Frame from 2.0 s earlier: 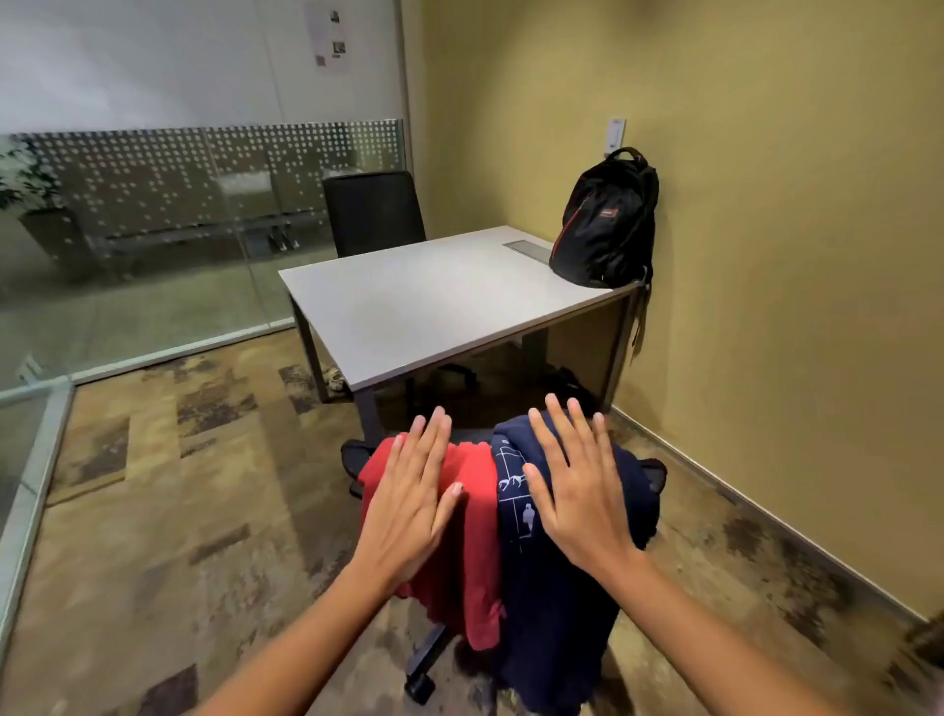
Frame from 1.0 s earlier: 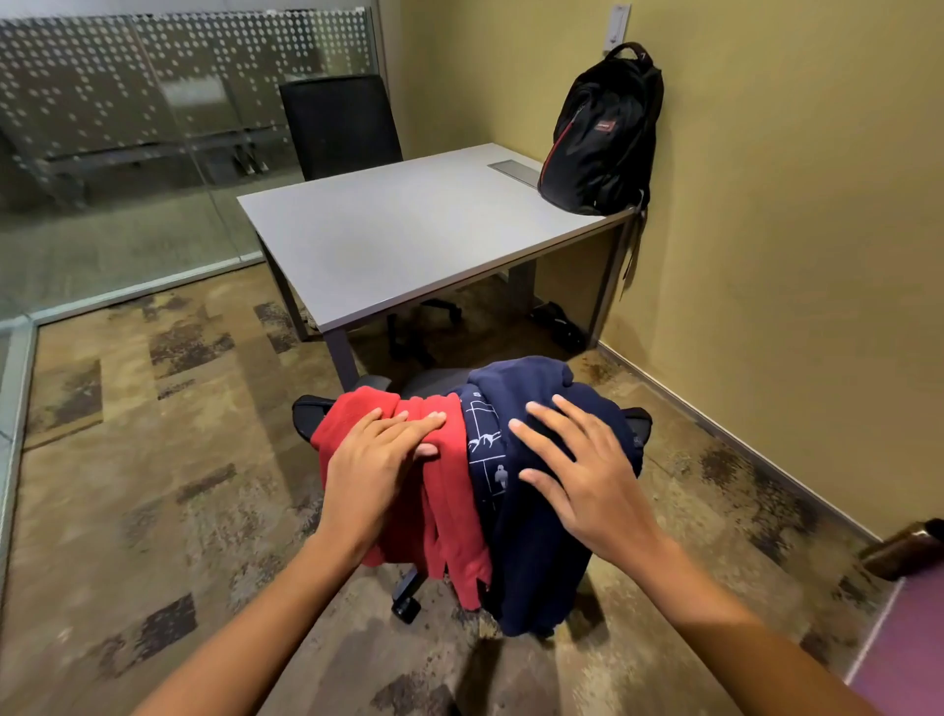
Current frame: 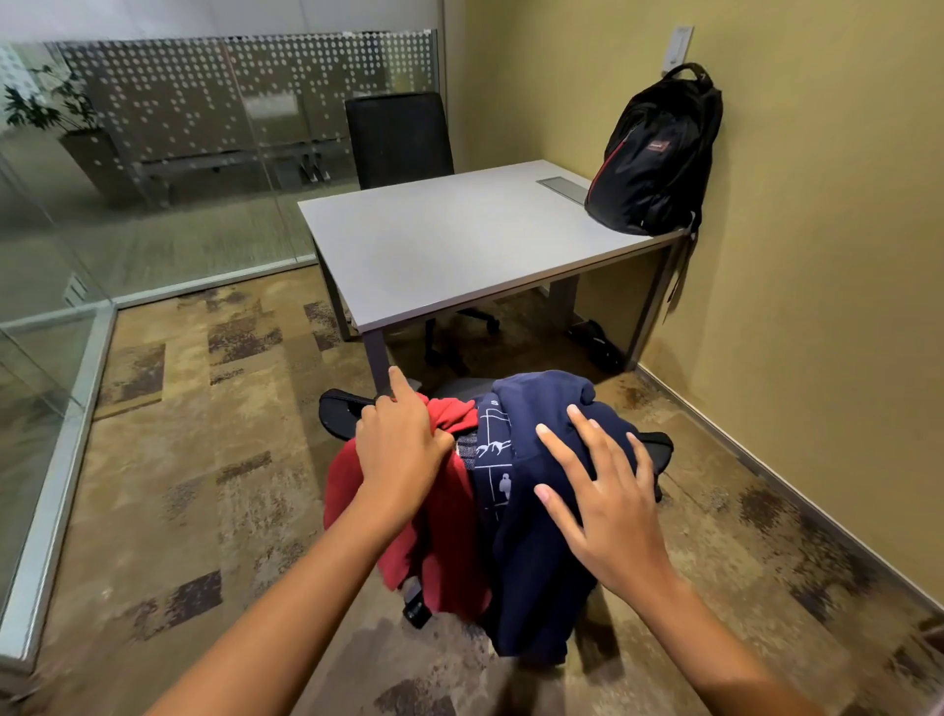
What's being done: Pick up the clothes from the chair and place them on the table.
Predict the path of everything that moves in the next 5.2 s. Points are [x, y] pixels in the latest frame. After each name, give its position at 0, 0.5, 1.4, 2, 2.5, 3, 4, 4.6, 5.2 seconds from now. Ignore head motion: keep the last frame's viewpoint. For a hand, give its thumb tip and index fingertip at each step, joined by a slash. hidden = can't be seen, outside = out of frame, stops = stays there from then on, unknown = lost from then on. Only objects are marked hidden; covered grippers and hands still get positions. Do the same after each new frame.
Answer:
red garment: [431, 517] [415, 506] [485, 505] [463, 594] [373, 490] [333, 494] [360, 469] [345, 464] [582, 336]
navy hoodie: [543, 509] [553, 501] [558, 504] [524, 411] [494, 471] [469, 472] [450, 531] [487, 472] [700, 440]
black and white striped cloth: hidden [468, 455] [468, 455] [468, 455] [554, 494] [540, 497] [490, 473] [494, 512] [740, 459]
left hand: [436, 427]/[385, 359] [435, 401]/[434, 358] [501, 453]/[439, 382] [501, 393]/[436, 376] [493, 449]/[440, 394] [464, 436]/[420, 378] [494, 416]/[452, 332] [513, 492]/[501, 382] [832, 389]/[883, 286]
right hand: [544, 483]/[549, 428] [593, 426]/[638, 414] [525, 421]/[578, 393] [491, 499]/[496, 418] [564, 494]/[567, 464] [596, 485]/[590, 465] [447, 386]/[450, 365] [488, 497]/[492, 357] [784, 359]/[861, 268]

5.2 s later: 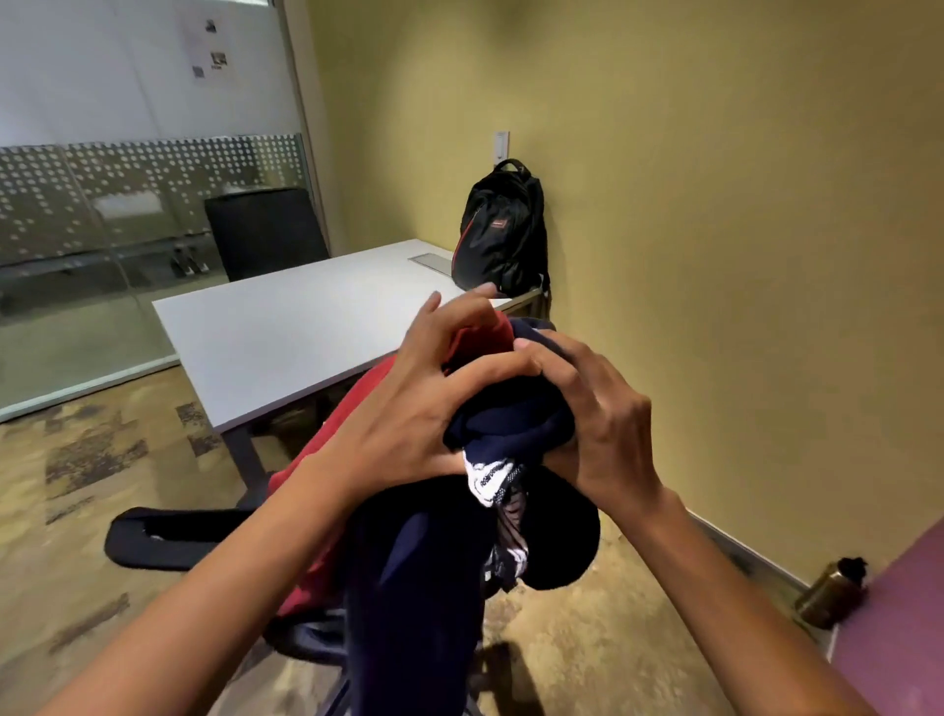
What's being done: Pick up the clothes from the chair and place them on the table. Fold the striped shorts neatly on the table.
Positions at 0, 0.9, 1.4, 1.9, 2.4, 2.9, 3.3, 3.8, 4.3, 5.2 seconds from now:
red garment: [347, 421] [640, 343] [608, 273] [550, 217] [455, 195] [379, 196] [342, 241] [338, 277] [322, 299] [213, 348]
navy hoodie: [450, 502] [692, 357] [638, 280] [563, 224] [465, 199] [396, 198] [385, 246] [388, 268] [375, 284] [279, 321]
black and white striped cloth: [499, 509] [716, 347] [652, 268] [570, 214] [468, 187] [398, 181] [389, 225] [390, 250] [373, 265] [262, 290]
left hand: [523, 440]/[532, 352] [722, 328]/[731, 293] [647, 268]/[646, 244] [548, 211]/[543, 198] [446, 179]/[443, 168] [374, 169]/[372, 168] [365, 233]/[361, 234] [377, 278]/[366, 267] [355, 296]/[345, 276] [238, 323]/[219, 317]
right hand: [513, 414]/[529, 338] [727, 317]/[737, 281] [647, 255]/[647, 236] [543, 211]/[543, 190] [441, 181]/[440, 161] [370, 183]/[371, 160] [368, 251]/[355, 226] [380, 275]/[361, 260] [356, 272]/[351, 272] [241, 302]/[233, 299]

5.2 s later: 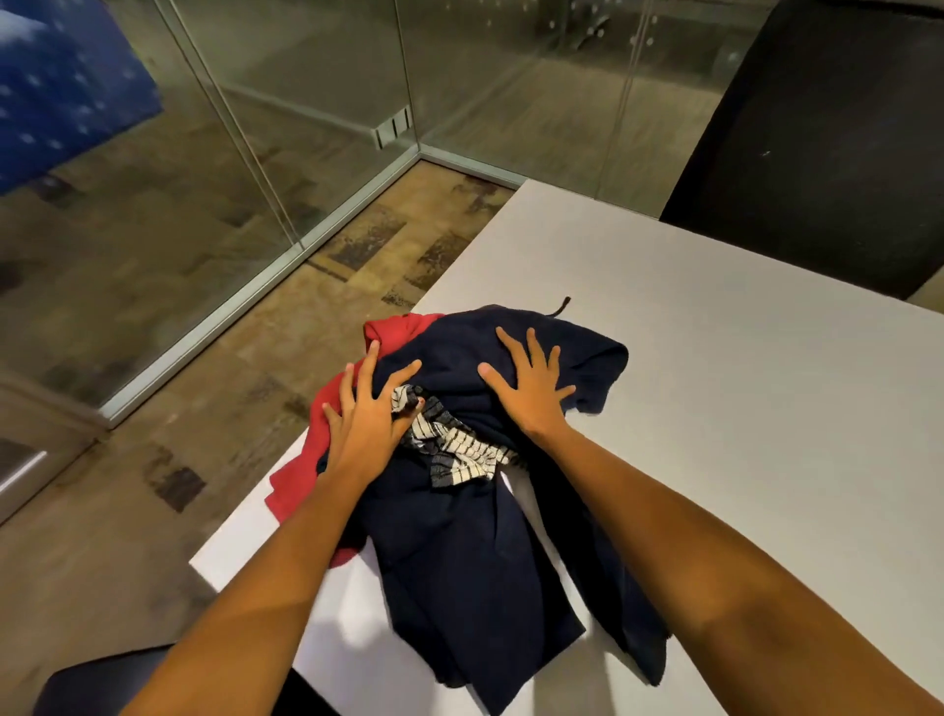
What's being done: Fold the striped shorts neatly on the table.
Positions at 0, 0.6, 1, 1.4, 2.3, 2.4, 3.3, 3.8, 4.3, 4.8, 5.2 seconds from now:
navy hoodie: [472, 480] [464, 487] [453, 476] [436, 455] [436, 455] [436, 455] [436, 455] [436, 450] [423, 468] [425, 455] [425, 455]
black and white striped cloth: [450, 440] [448, 423] [448, 423] [507, 409] [828, 639] [846, 642] [758, 576] [862, 620] [857, 650] [838, 703] outside
left hand: [419, 409]/[414, 365] [421, 438]/[431, 392] [420, 411]/[429, 378] [505, 422]/[520, 370] [675, 539]/[683, 498] [653, 543]/[661, 508] [612, 554]/[628, 500] [594, 572]/[579, 545] [526, 646]/[528, 616] [660, 702]/[668, 669] outside/[762, 699]
right hand: [479, 363]/[498, 331] [516, 489]/[534, 445] [490, 455]/[500, 416] [536, 472]/[559, 413] outside outside [761, 627]/[763, 588] [800, 625]/[854, 605] [790, 686]/[846, 659] outside outside

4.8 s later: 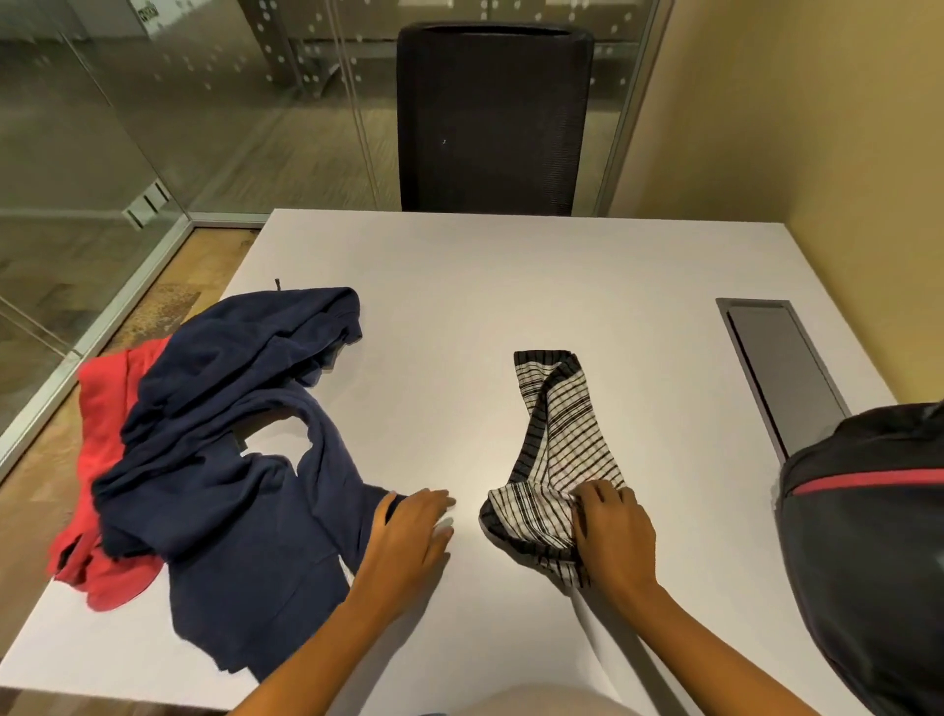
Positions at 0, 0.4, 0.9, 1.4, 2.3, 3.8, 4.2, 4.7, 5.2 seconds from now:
black and white striped cloth: [555, 465] [572, 490] [579, 504] [575, 468] [538, 370] [548, 365] [543, 438] [546, 454] [532, 413]
left hand: [444, 524]/[452, 504] [510, 504]/[515, 489] [513, 474]/[519, 465] [552, 428]/[544, 402] [426, 279]/[423, 284] [391, 422]/[396, 414] [387, 501]/[394, 502] [391, 461]/[392, 465] [390, 353]/[387, 356]
right hand: [586, 538]/[583, 517] [612, 519]/[605, 501] [573, 400]/[561, 385] [576, 348]/[571, 355] [639, 295]/[650, 289] [754, 419]/[753, 411] [724, 509]/[724, 509] [729, 466]/[737, 472] [666, 343]/[670, 344]

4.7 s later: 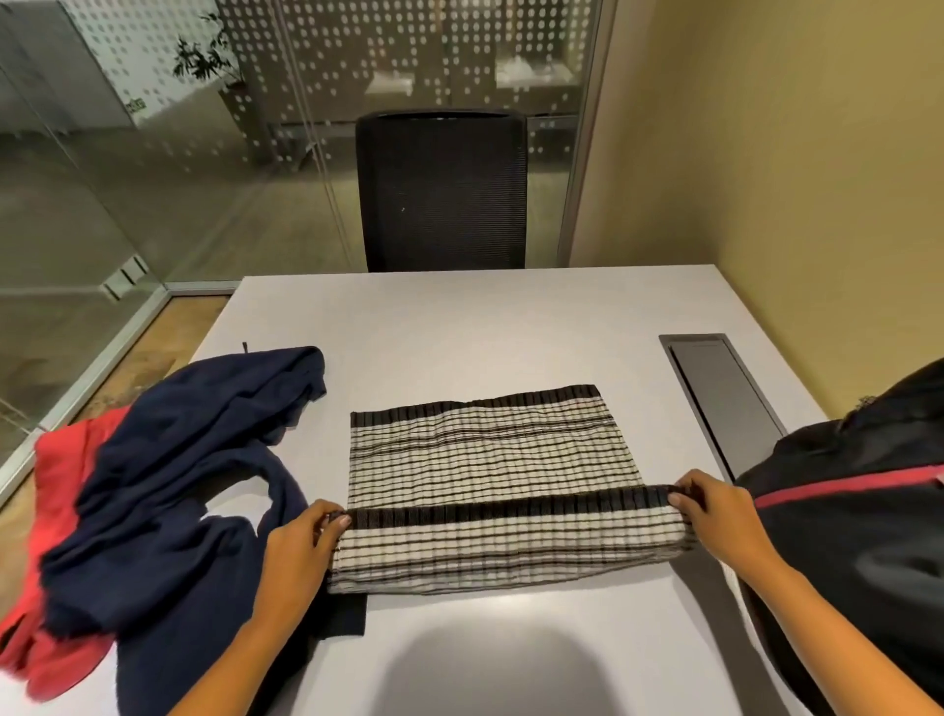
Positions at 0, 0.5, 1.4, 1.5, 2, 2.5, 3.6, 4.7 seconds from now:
black and white striped cloth: [499, 495] [490, 457] [481, 465] [481, 465] [484, 446] [478, 316] [493, 438] [493, 438]
left hand: [345, 513]/[346, 516] [349, 406]/[347, 410] [356, 415]/[355, 413] [357, 413]/[355, 412] [354, 396]/[354, 389] [334, 326]/[336, 318] [420, 434]/[410, 412] [418, 446]/[403, 417]
right hand: [671, 492]/[678, 497] [608, 380]/[612, 381] [592, 398]/[578, 391] [596, 396]/[579, 392] [597, 375]/[590, 371] [640, 299]/[635, 300] [461, 427]/[464, 404] [473, 416]/[487, 387]

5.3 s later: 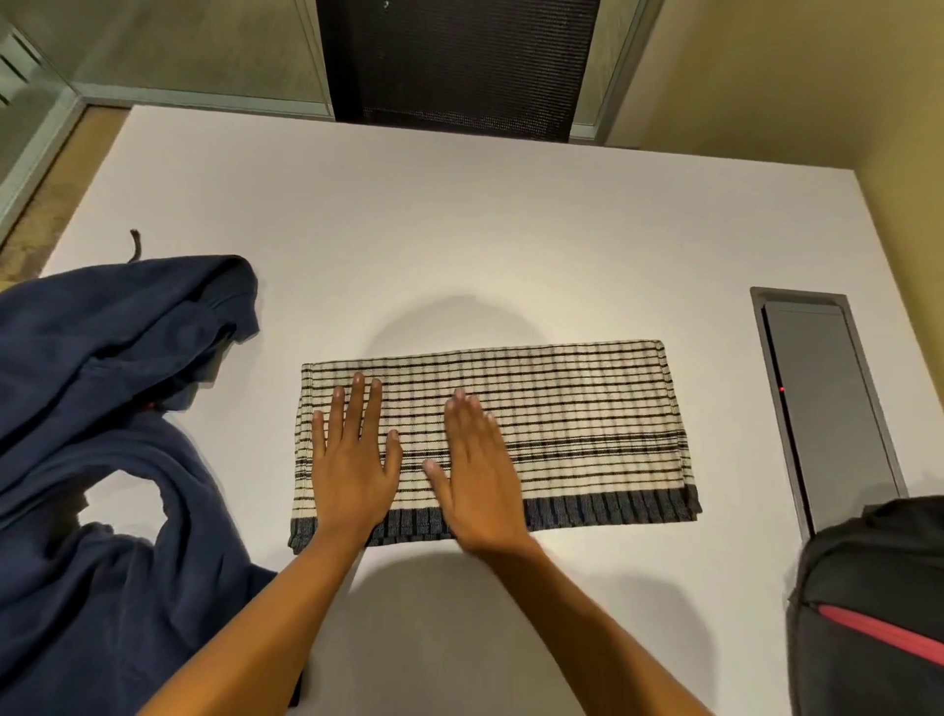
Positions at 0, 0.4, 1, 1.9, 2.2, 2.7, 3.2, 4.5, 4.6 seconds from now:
black and white striped cloth: [494, 443] [494, 443] [494, 457] [468, 531] [460, 513] [479, 434] [481, 419] [479, 429] [479, 429]
left hand: [389, 433]/[368, 387] [388, 433]/[368, 385] [396, 465]/[367, 422] [521, 392]/[555, 396] [471, 362]/[507, 364] [401, 270]/[431, 239] [357, 393]/[390, 347] [444, 446]/[429, 396] [444, 445]/[429, 395]
right hand: [429, 457]/[461, 403] [586, 455]/[621, 410] [668, 474]/[701, 433] [597, 496]/[585, 465] [641, 494]/[635, 484] [650, 264]/[641, 249] [585, 432]/[575, 408] [485, 449]/[514, 401] [493, 441]/[527, 397]

